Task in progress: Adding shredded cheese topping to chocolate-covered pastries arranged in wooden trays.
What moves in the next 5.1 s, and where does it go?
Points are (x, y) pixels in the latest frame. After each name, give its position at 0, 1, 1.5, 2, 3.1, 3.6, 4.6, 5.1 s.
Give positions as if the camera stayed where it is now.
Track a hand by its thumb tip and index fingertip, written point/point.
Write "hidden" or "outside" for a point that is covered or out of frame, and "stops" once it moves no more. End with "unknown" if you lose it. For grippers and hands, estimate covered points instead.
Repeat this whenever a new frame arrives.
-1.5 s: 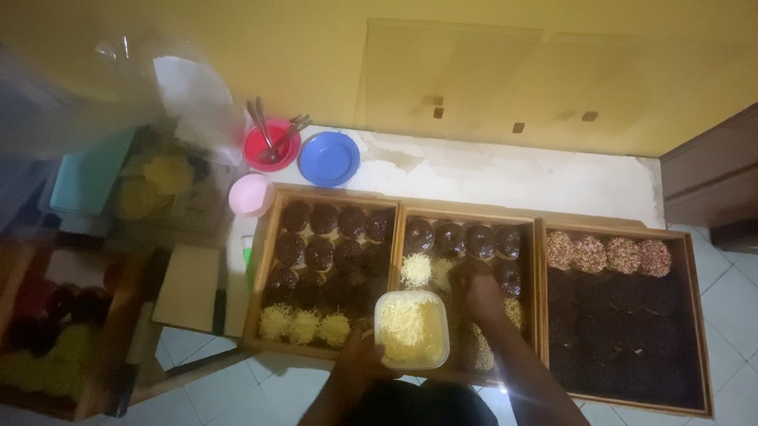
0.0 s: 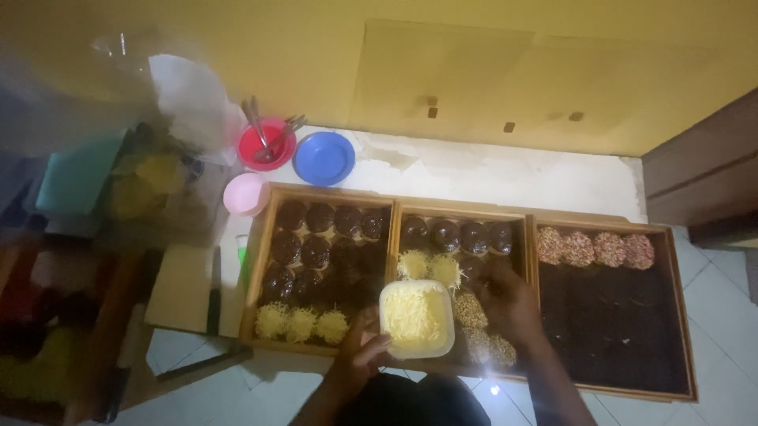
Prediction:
white plastic tub of shredded cheese: (417, 318) (482, 281) (486, 278) (469, 300) (479, 316) (481, 329) (475, 295) (438, 295)
left hand: (388, 336)/(392, 312) (473, 312)/(473, 285) (479, 299)/(475, 275) (457, 323)/(442, 284) (476, 345)/(438, 286) (480, 365)/(464, 315) (469, 314)/(433, 271) (432, 314)/(408, 285)
right hand: (475, 284)/(472, 277) (571, 315)/(567, 259) (557, 326)/(538, 268) (473, 336)/(463, 320) (470, 327)/(475, 299) (466, 327)/(463, 327) (496, 286)/(500, 259) (492, 263)/(488, 263)

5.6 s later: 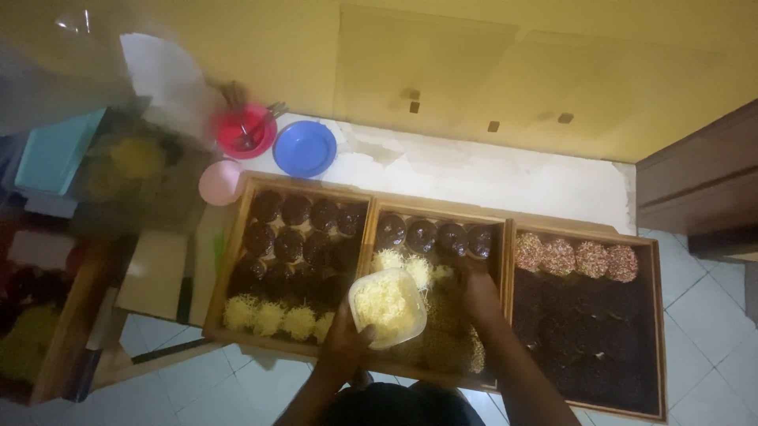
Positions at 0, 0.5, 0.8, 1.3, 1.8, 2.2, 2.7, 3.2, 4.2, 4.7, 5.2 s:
white plastic tub of shredded cheese: (387, 308) (393, 308) (396, 310) (397, 311) (399, 310) (404, 313) (416, 319) (429, 321) (415, 309) (402, 309) (406, 306)
left hand: (375, 328)/(363, 288) (381, 326)/(368, 290) (382, 328)/(364, 291) (382, 330)/(370, 293) (384, 331)/(376, 306) (390, 334)/(376, 301) (405, 345)/(388, 287) (421, 346)/(395, 291) (404, 329)/(381, 285) (391, 330)/(369, 296) (395, 328)/(372, 289)
right hand: (455, 283)/(442, 262) (454, 279)/(456, 284) (448, 281)/(449, 283) (448, 274)/(446, 281) (460, 288)/(450, 266) (459, 282)/(453, 266) (440, 311)/(441, 292) (422, 336)/(430, 335) (462, 284)/(465, 272) (459, 279)/(454, 272) (460, 272)/(452, 271)

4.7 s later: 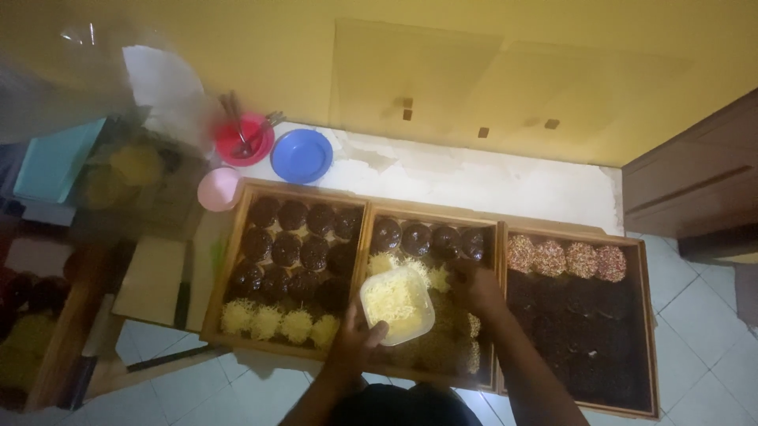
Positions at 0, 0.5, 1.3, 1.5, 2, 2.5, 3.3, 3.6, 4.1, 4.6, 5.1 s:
white plastic tub of shredded cheese: (397, 305) (401, 302) (402, 302) (404, 302) (403, 304) (403, 304) (403, 305) (403, 307) (404, 308) (424, 321) (427, 328)
left hand: (387, 325)/(365, 294) (390, 323)/(368, 288) (391, 323)/(370, 291) (391, 322)/(371, 286) (390, 322)/(367, 292) (390, 322)/(368, 295) (391, 323)/(368, 295) (390, 325)/(371, 285) (393, 328)/(377, 287) (414, 343)/(395, 295) (420, 354)/(401, 301)
right hand: (453, 277)/(447, 271) (453, 271)/(445, 270) (459, 277)/(451, 261) (453, 278)/(445, 274) (461, 282)/(455, 285) (453, 286)/(448, 286) (452, 273)/(447, 265) (453, 270)/(456, 280) (462, 274)/(462, 266) (418, 333)/(423, 314) (426, 349)/(426, 341)

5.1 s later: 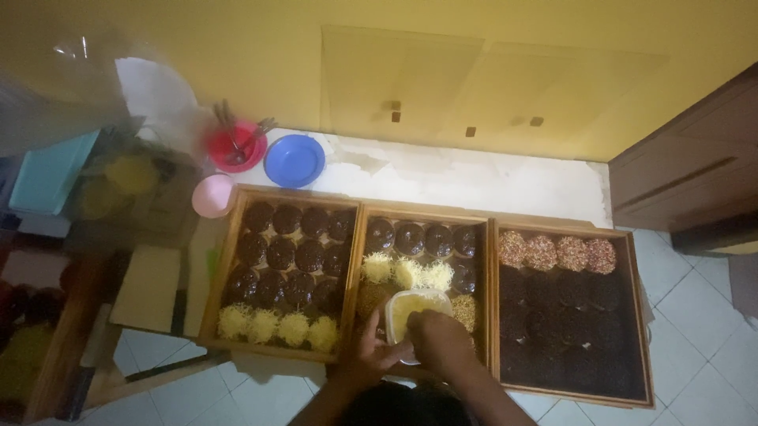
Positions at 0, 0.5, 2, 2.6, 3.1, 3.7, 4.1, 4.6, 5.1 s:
white plastic tub of shredded cheese: (418, 322) (415, 314) (407, 305) (384, 299) (387, 297) (387, 294) (390, 294) (378, 297) (367, 302)
left hand: (412, 347)/(392, 297) (405, 335)/(385, 288) (395, 322)/(377, 282) (370, 319)/(355, 282) (372, 315)/(356, 281) (374, 310)/(355, 279) (376, 313)/(357, 277) (364, 316)/(348, 279) (352, 322)/(342, 285)
right hand: (419, 343)/(419, 336) (415, 322)/(414, 319) (450, 283)/(449, 284) (437, 265)/(435, 272) (428, 254)/(428, 255) (432, 262)/(425, 266) (435, 263)/(433, 270) (433, 264)/(436, 277) (436, 261)/(435, 265)

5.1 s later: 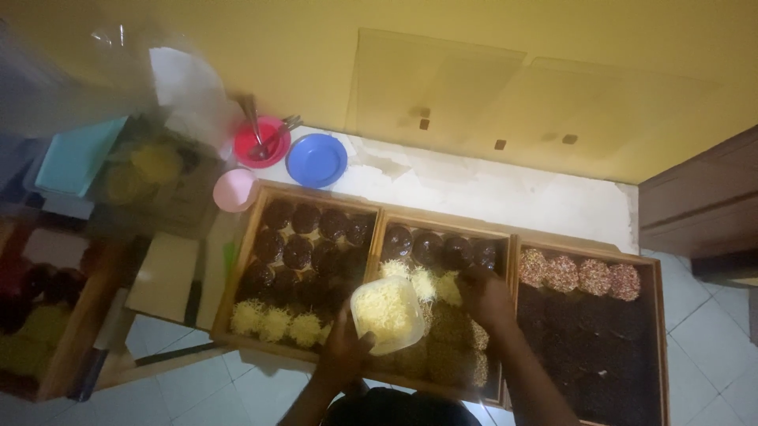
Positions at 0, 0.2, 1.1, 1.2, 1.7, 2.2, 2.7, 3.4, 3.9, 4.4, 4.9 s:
white plastic tub of shredded cheese: (387, 315) (398, 322) (447, 349) (452, 349) (474, 334) (477, 329) (472, 313) (435, 308) (434, 308) (437, 307) (439, 311)
left hand: (373, 335)/(362, 294) (387, 341)/(370, 297) (439, 368)/(423, 316) (444, 370)/(419, 315) (464, 343)/(435, 302) (464, 338)/(444, 296) (458, 323)/(434, 285) (422, 323)/(402, 287) (420, 321)/(401, 286) (421, 321)/(399, 284) (425, 325)/(402, 286)
right hand: (460, 277)/(458, 281) (449, 302)/(446, 293) (447, 363)/(450, 363) (452, 371)/(453, 368) (482, 341)/(485, 331) (484, 330)/(486, 325) (504, 304)/(508, 308) (497, 290)/(486, 273) (509, 298)/(493, 265) (488, 300)/(489, 263) (493, 297)/(497, 295)

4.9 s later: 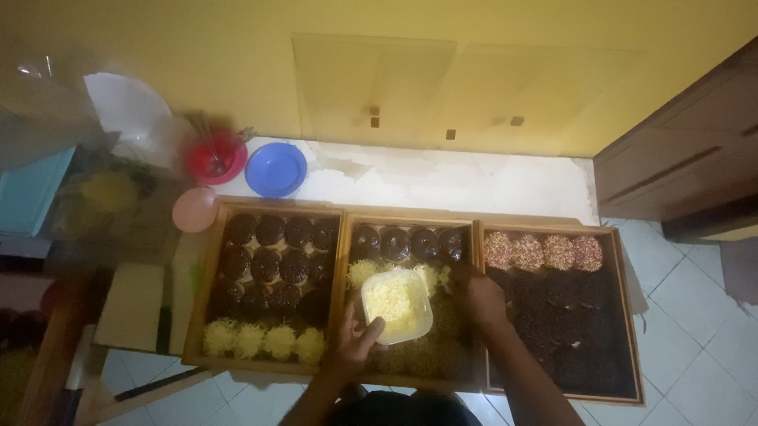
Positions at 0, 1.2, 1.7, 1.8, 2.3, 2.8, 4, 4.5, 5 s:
white plastic tub of shredded cheese: (397, 305) (398, 313) (417, 323) (425, 327) (433, 335) (433, 315) (411, 304) stops
left hand: (382, 322)/(360, 286) (382, 329)/(361, 294) (406, 338)/(382, 295) (416, 340)/(382, 306) (423, 349)/(397, 307) (419, 329)/(395, 290) (396, 320)/(377, 284) stops
right hand: (455, 284)/(459, 282) (446, 281)/(457, 280) (440, 316)/(440, 310) (429, 330)/(428, 312) (432, 349)/(434, 347) (452, 305)/(449, 302) (464, 265)/(469, 275) (462, 280)/(464, 284) (470, 279)/(471, 288)

